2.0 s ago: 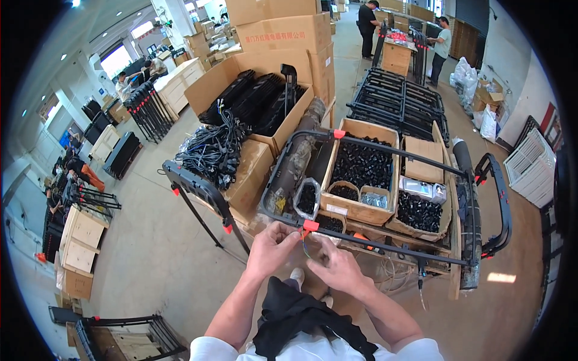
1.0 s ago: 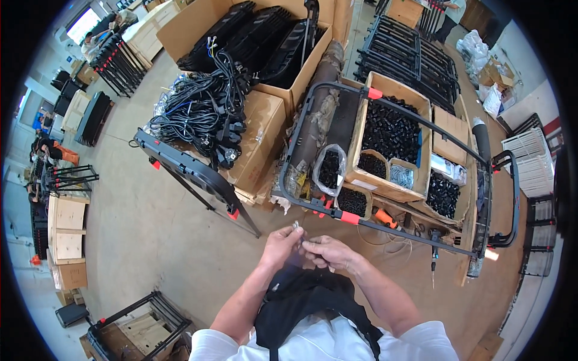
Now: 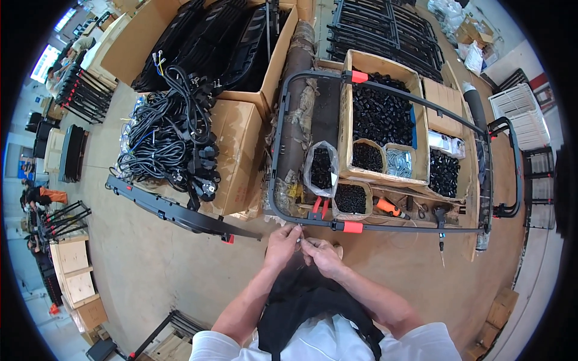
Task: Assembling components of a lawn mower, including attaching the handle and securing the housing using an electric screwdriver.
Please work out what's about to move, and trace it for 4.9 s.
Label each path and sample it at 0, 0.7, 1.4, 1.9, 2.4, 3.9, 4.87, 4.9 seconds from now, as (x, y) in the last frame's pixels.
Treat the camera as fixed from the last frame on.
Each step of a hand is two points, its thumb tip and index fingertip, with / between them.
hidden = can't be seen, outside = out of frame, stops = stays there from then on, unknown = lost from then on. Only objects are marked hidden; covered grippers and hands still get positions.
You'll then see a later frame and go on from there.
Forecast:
black power cord with colored wire ends: (301, 237) (299, 236) (302, 232) (303, 214) (295, 200) (297, 192) stops
left hand: (299, 227)/(304, 230) (296, 257)/(295, 251) (298, 253)/(303, 257) (292, 248)/(299, 248) (297, 233)/(303, 233) (305, 225)/(307, 228) stops
right hand: (302, 241)/(300, 252) (302, 225)/(292, 232) (300, 204)/(308, 211) (329, 161)/(323, 173) (293, 176)/(294, 184) (320, 168)/(322, 167) (332, 280)/(333, 272) (333, 281)/(333, 273)

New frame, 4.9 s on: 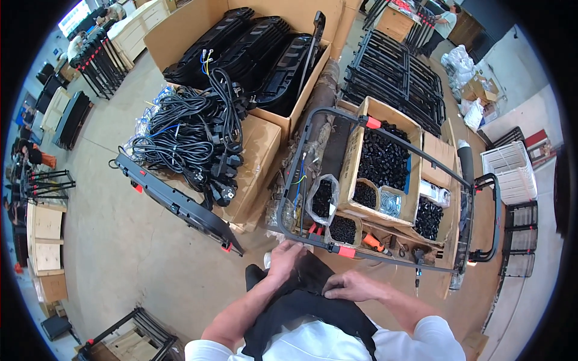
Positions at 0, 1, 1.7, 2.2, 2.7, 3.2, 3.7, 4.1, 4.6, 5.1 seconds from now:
black power cord with colored wire ends: (299, 217) (302, 226) (311, 223) (296, 245) (290, 248) (288, 248) (311, 228) (296, 247) (294, 246) (298, 243)
red-handled pliers: (315, 230) (315, 230) (315, 230) (315, 230) (315, 230) (315, 230) (315, 230) (315, 230) (317, 253) (318, 275)
left hand: (300, 244)/(302, 247) (294, 243)/(294, 246) (288, 253)/(290, 247) (287, 251)/(291, 246) (289, 251)/(292, 253) (287, 253)/(289, 256) (285, 258)/(285, 262) (283, 252)/(286, 260) (281, 254)/(288, 260) (289, 256)/(294, 259)
right hand: (326, 298)/(325, 292) (301, 245)/(295, 245) (298, 250)/(290, 242) (302, 248)/(302, 241) (294, 251)/(289, 246) (295, 250)/(292, 245) (293, 257)/(293, 253) (307, 261)/(311, 256) (305, 233)/(319, 231) (308, 280)/(309, 282)

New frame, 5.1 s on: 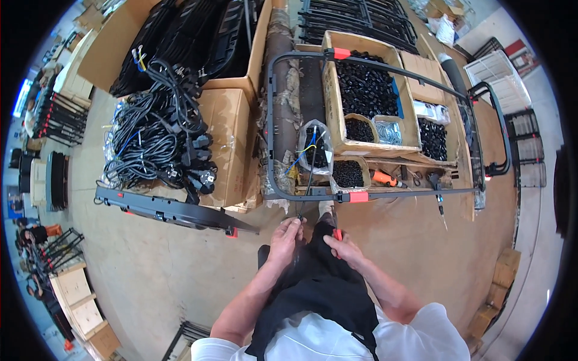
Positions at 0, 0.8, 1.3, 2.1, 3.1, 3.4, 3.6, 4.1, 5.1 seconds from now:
black power cord with colored wire ends: (303, 204) (292, 205) (285, 198) (290, 178) (305, 169) (292, 208) (292, 212) (295, 215) (293, 218)
red-handled pliers: (336, 230) (311, 232) (318, 237) (316, 233) (302, 230) (311, 226) (310, 224) (312, 223) (314, 198)
left hand: (298, 221)/(305, 222) (296, 222)/(302, 226) (294, 212)/(296, 218) (285, 185)/(283, 192) (307, 173)/(296, 175) (307, 173)/(296, 175) (305, 173)/(294, 175) (305, 172)/(294, 176) (302, 180)/(291, 186)
right hand: (328, 239)/(330, 241) (317, 249)/(318, 233) (319, 254)/(325, 218) (313, 253)/(315, 218) (301, 240)/(315, 210) (302, 244)/(307, 213) (305, 239)/(312, 210) (310, 235)/(311, 227) (303, 200)/(302, 205)

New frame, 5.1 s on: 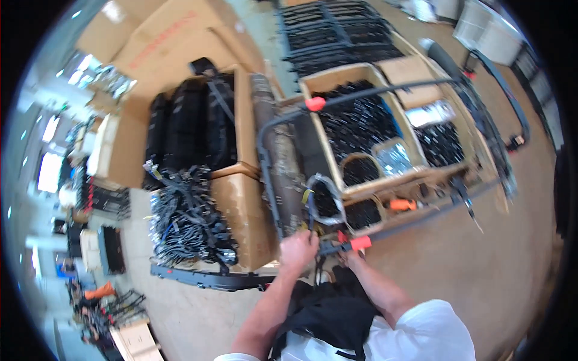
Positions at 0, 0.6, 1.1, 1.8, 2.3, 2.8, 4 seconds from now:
black power cord with colored wire ends: (318, 266) (322, 223) stops
black vented plastic housing cover: hidden (228, 121) (206, 104) (288, 178) (295, 186) (282, 182) (282, 182)
left hand: (315, 234)/(307, 241) (246, 159)/(234, 152) (208, 126)/(203, 135) (294, 237)/(285, 230) (293, 241)/(282, 227) (343, 207)/(344, 202) (363, 210)/(361, 215)
right hand: (335, 242)/(336, 246) (343, 237)/(348, 234) (403, 253)/(404, 252) (310, 198)/(313, 191) (312, 204)/(315, 202) (406, 205)/(403, 204) (394, 201)/(394, 204)

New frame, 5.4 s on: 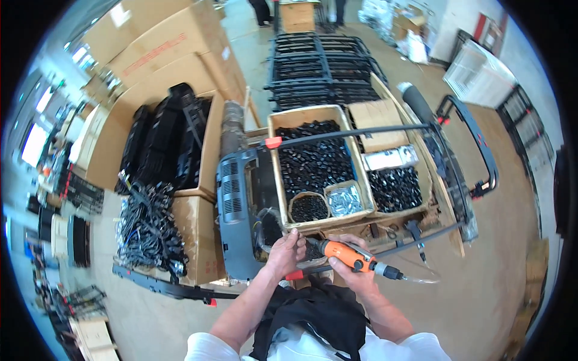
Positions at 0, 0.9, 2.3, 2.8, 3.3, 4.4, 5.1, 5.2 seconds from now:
orange power screwdriver: (348, 255) (270, 236) (209, 206) (245, 226) (294, 277) (281, 284) (268, 279) (268, 281)
left hand: (296, 230)/(299, 237) (255, 235)/(263, 237) (247, 237)/(256, 236) (250, 246)/(261, 246) (271, 275)/(283, 273) (262, 277)/(267, 270) (263, 270)/(271, 258) (263, 269)/(271, 258)
right hand: (331, 261)/(342, 240) (273, 243)/(275, 219) (218, 215)/(216, 202) (248, 234)/(252, 208) (298, 282)/(297, 257) (285, 287)/(284, 267) (276, 285)/(270, 266) (277, 287)/(270, 268)

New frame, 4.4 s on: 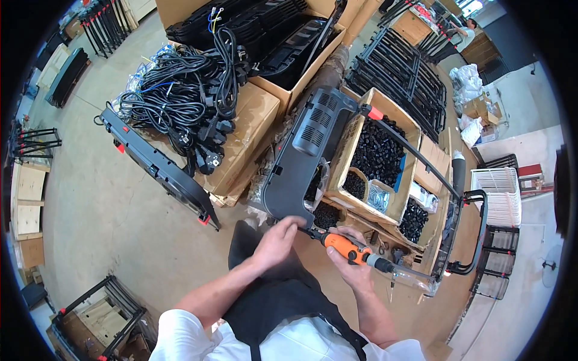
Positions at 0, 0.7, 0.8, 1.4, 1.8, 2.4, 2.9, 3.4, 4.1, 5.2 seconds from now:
orange power screwdriver: (346, 248) (342, 239) (341, 241) (333, 245) (336, 241) (337, 237) (346, 247) (340, 246) (333, 247) (309, 237)
left hand: (299, 226)/(304, 221) (297, 217)/(308, 210) (297, 217)/(308, 209) (293, 206)/(296, 202) (288, 232)/(297, 237) (294, 238)/(301, 245) (285, 233)/(296, 232) (281, 227)/(288, 232) stops
right hand: (329, 250)/(339, 231) (325, 244)/(330, 222) (324, 246)/(328, 224) (320, 251)/(319, 231) (321, 250)/(321, 231) (320, 245)/(323, 224) (327, 252)/(338, 226) (321, 252)/(332, 225) (313, 253)/(323, 228) (293, 240)/(295, 224)

